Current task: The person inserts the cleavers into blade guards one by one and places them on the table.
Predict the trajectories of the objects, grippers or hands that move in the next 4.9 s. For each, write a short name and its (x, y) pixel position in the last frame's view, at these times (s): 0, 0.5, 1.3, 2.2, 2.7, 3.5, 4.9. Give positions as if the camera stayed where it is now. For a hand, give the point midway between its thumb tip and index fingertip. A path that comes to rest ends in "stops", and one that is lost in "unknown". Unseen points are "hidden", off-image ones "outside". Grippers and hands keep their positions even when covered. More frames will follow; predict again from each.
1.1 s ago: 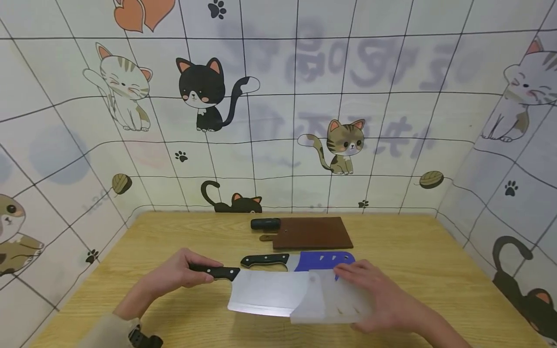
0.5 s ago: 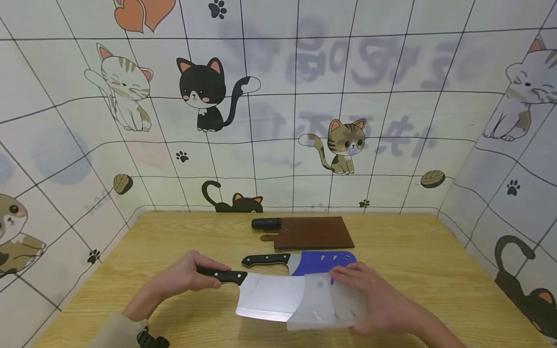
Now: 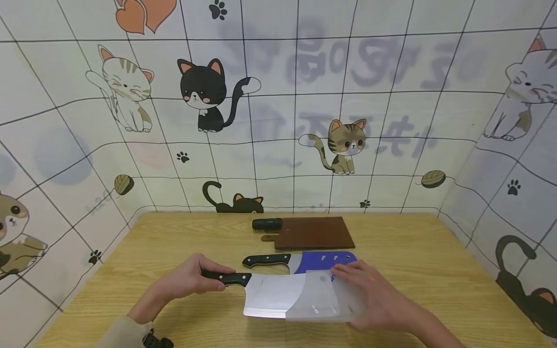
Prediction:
steel cleaver with black riveted handle: (272, 293) (287, 291) (292, 289) (299, 292) (302, 291) (309, 316) (312, 314)
translucent white blade guard: (328, 297) (320, 295) (321, 294) (320, 297) (321, 296) (330, 322) (332, 318)
left hand: (234, 282) (249, 282) (256, 281) (263, 284) (269, 284) (266, 311) (261, 309)
right hand: (339, 298) (332, 296) (333, 295) (333, 298) (333, 298) (339, 318) (348, 321)

